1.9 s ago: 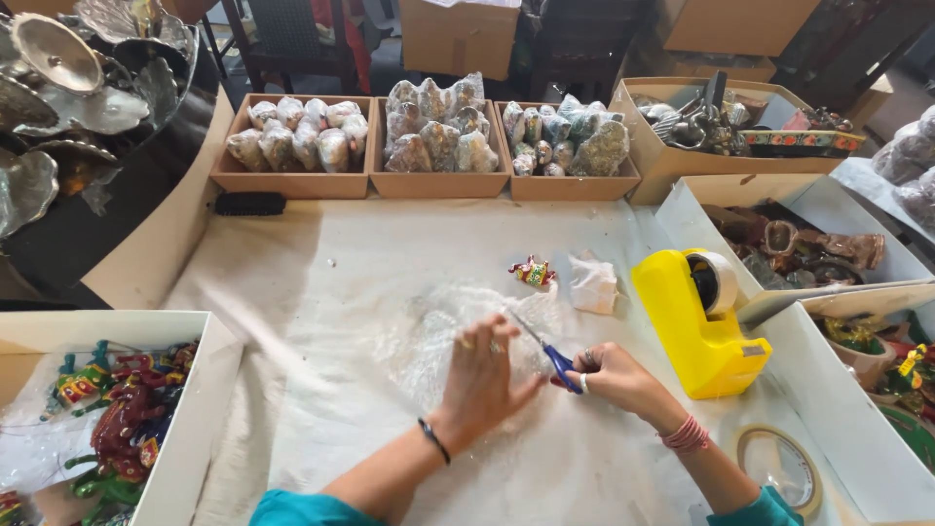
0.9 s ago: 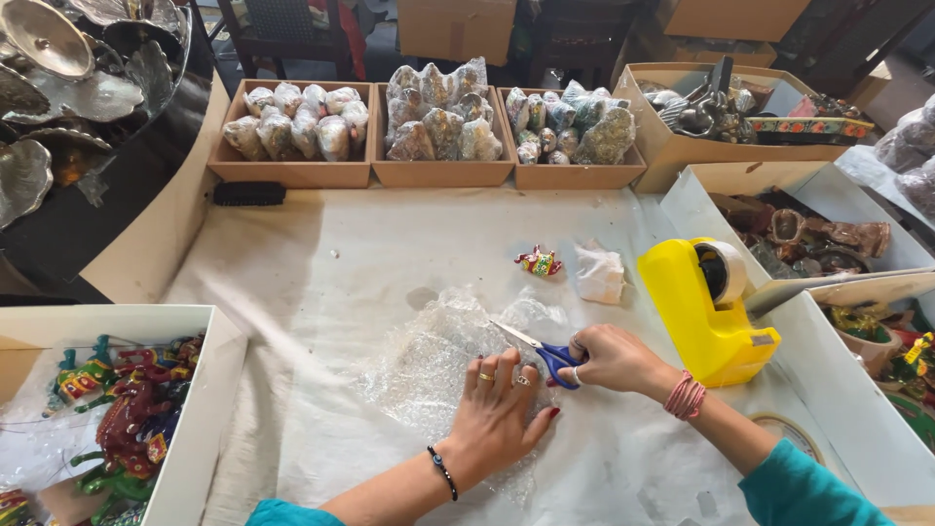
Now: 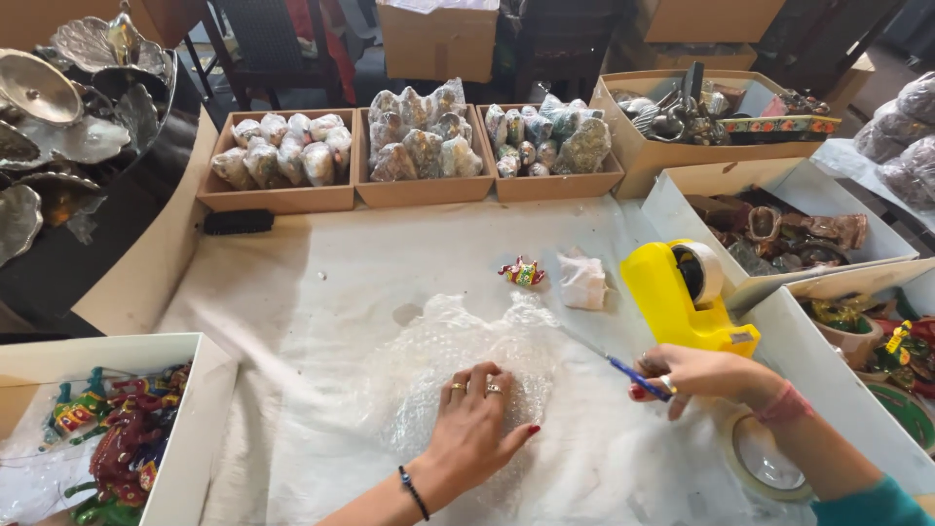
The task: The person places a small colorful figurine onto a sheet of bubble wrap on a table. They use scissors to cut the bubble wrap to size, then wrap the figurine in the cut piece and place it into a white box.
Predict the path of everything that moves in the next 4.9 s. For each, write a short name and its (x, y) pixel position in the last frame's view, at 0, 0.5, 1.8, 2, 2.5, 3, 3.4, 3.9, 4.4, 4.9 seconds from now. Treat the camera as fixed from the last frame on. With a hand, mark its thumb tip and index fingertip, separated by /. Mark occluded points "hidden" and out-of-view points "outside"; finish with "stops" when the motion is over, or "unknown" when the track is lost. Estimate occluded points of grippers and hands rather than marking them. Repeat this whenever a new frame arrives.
blue-handled scissors: (621, 367) (497, 411) (546, 306) (585, 372) (554, 451) (538, 427) (539, 420) (533, 416) (527, 396) (526, 381)
clear bubble wrap sheet: (467, 380) (463, 398) (507, 349) (490, 339) (484, 333) (478, 334) (477, 337) (471, 333) (480, 336) (480, 336)
left hand: (531, 424)/(506, 376) (486, 325)/(478, 325) (509, 395)/(507, 319) (497, 349)/(460, 306) (489, 409)/(486, 401) (498, 412)/(489, 387) (485, 413)/(496, 398) (483, 413)/(495, 396) (486, 417)/(501, 400) (492, 422)/(504, 407)
right hand: (638, 392)/(636, 394) (499, 457)/(494, 389) (532, 328)/(534, 317) (589, 400)/(571, 414) (551, 452)/(580, 506) (534, 431)/(556, 477) (542, 413)/(557, 472) (531, 425)/(556, 468) (530, 403)/(546, 449) (536, 382)/(536, 435)

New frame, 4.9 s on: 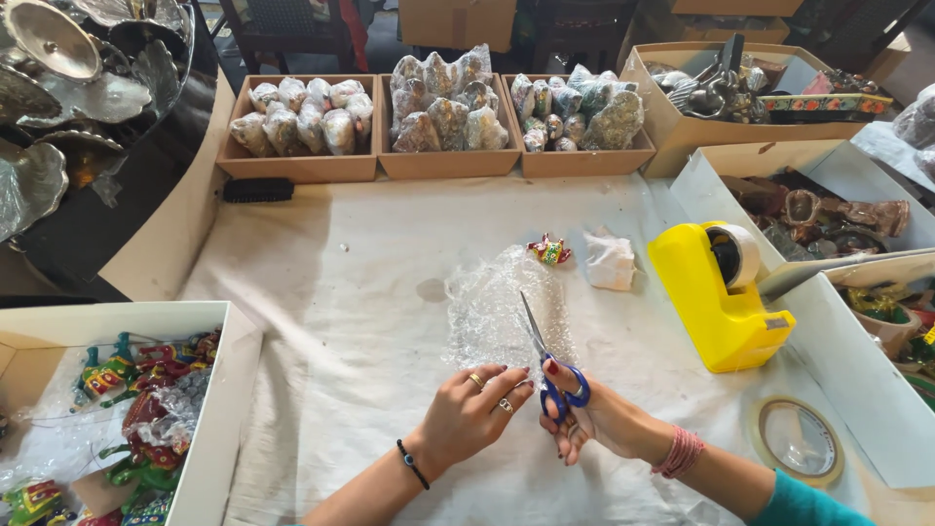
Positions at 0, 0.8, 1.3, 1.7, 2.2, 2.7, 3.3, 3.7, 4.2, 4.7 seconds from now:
blue-handled scissors: (548, 361) (544, 338) (552, 323) (549, 350) (552, 360) (545, 366) (619, 275) (537, 314) (667, 346) outside
clear bubble wrap sheet: (504, 314) (503, 310) (497, 330) (483, 351) (474, 389) (476, 389) (505, 365) (529, 383) (539, 366) (509, 342)
left hand: (514, 402)/(527, 387) (516, 402)/(529, 389) (514, 364)/(469, 296) (510, 328)/(518, 296) (522, 356)/(521, 350) (526, 374)/(518, 350) (535, 364)/(533, 347) (539, 311)/(547, 310) (530, 296)/(542, 285) (502, 277)/(514, 280)
right hand: (559, 362)/(556, 416) (551, 333)/(550, 375) (567, 329)/(567, 365) (581, 362)/(568, 399) (600, 369)/(568, 405) (594, 382)/(579, 411) (638, 294)/(622, 325) (558, 343)/(559, 328) (719, 350)/(701, 327) outside

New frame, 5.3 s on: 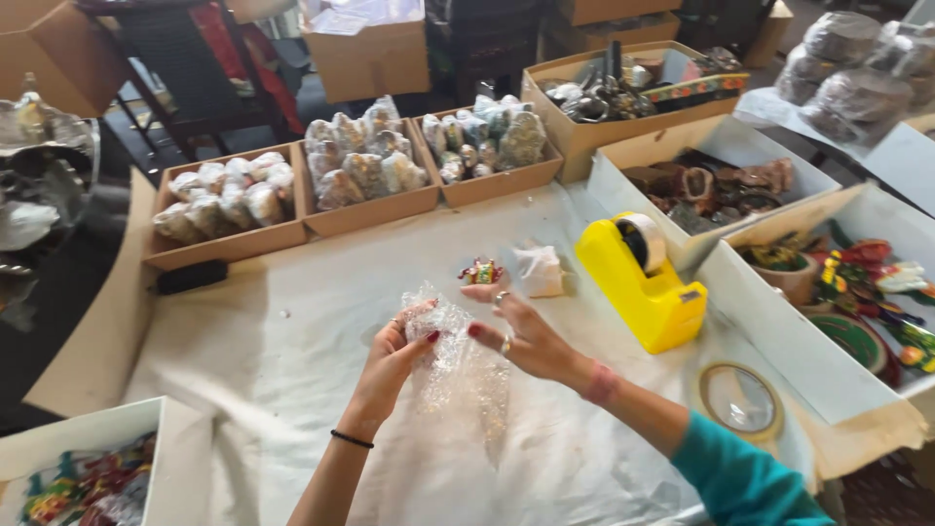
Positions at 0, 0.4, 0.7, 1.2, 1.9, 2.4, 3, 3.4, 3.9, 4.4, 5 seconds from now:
clear bubble wrap sheet: (460, 365) (439, 373) (432, 358) (450, 329) (419, 326) (427, 322) (431, 323) (445, 346) (473, 351) (428, 342) (445, 338)
small bubble wrap offcut: hidden hidden hidden (314, 302) outside (128, 514) (113, 502) stops
small colorful elephant figurine: (482, 272) (482, 272) (482, 272) (482, 272) (482, 272) (482, 272) (482, 272) (482, 272) (461, 260) (452, 286) (470, 298)
left hand: (429, 335)/(432, 304) (387, 316)/(393, 318) (354, 303)/(363, 313) (338, 326)/(281, 300) outside (163, 455)/(165, 440) (115, 429)/(118, 425) (434, 339)/(442, 322) (469, 358)/(460, 318) (467, 344)/(431, 307) (441, 343)/(429, 319)
right hand: (472, 333)/(465, 298) (459, 341)/(457, 336) (478, 313)/(477, 314) (481, 322)/(484, 295) (458, 345)/(439, 331) (460, 344)/(447, 333) (464, 346)/(449, 333) (470, 359)/(451, 350) (478, 268)/(466, 247) (464, 289)/(451, 272) (474, 295)/(471, 284)

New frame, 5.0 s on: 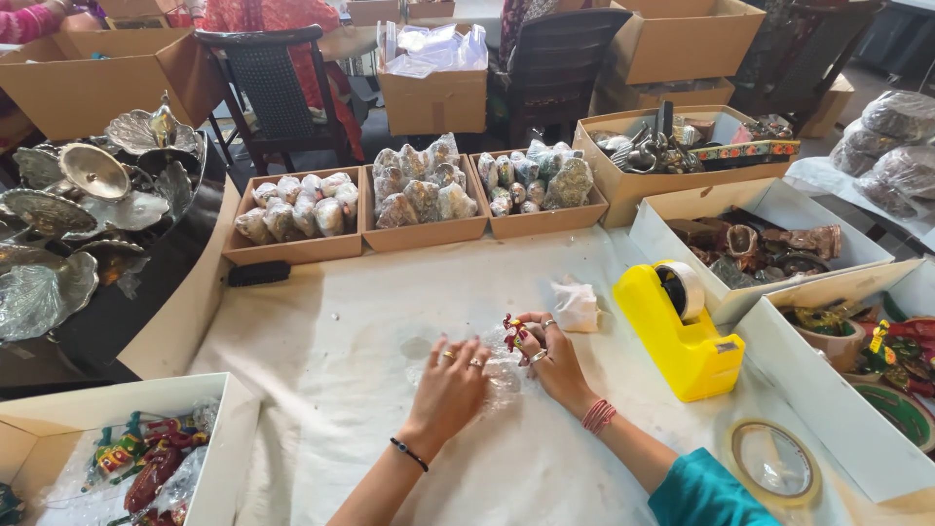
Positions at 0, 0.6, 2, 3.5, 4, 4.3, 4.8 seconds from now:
clear bubble wrap sheet: (489, 373) (476, 347) (485, 378) (488, 361) (488, 360) (490, 349) (495, 349)
small colorful elephant figurine: (520, 336) (487, 357) (487, 363) (489, 356) (488, 360) (492, 362) (494, 368)
left hand: (486, 377)/(476, 351) (484, 376)/(450, 331) (475, 398)/(444, 318) (486, 416)/(482, 402) (476, 412)/(476, 393) (485, 361)/(481, 349) (484, 347)/(479, 350)
right hand: (523, 334)/(520, 323) (495, 373)/(484, 349) (495, 377)/(484, 352) (518, 365)/(509, 345) (506, 369)/(488, 347) (520, 373)/(496, 354) (505, 359)/(513, 361)

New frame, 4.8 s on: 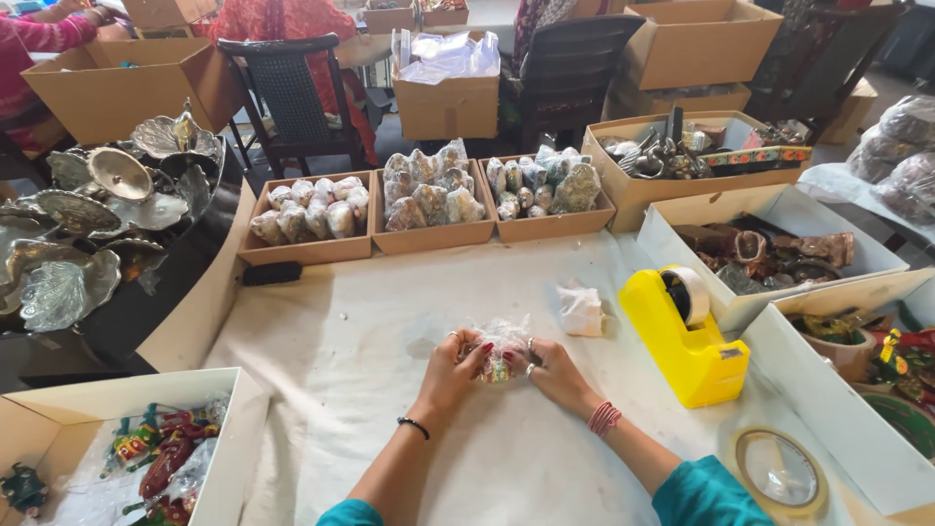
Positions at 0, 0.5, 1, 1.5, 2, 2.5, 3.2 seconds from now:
left hand: (488, 345)/(484, 348) (492, 351)/(480, 333) (475, 341)/(444, 304) (494, 370)/(497, 353) (502, 387)/(502, 353) (508, 391)/(501, 353) (500, 387)/(504, 356)
right hand: (509, 358)/(518, 360) (518, 348)/(522, 328) (499, 378)/(487, 354) (506, 380)/(494, 356) (504, 372)/(503, 353) (502, 372)/(500, 348) (537, 326)/(526, 331)

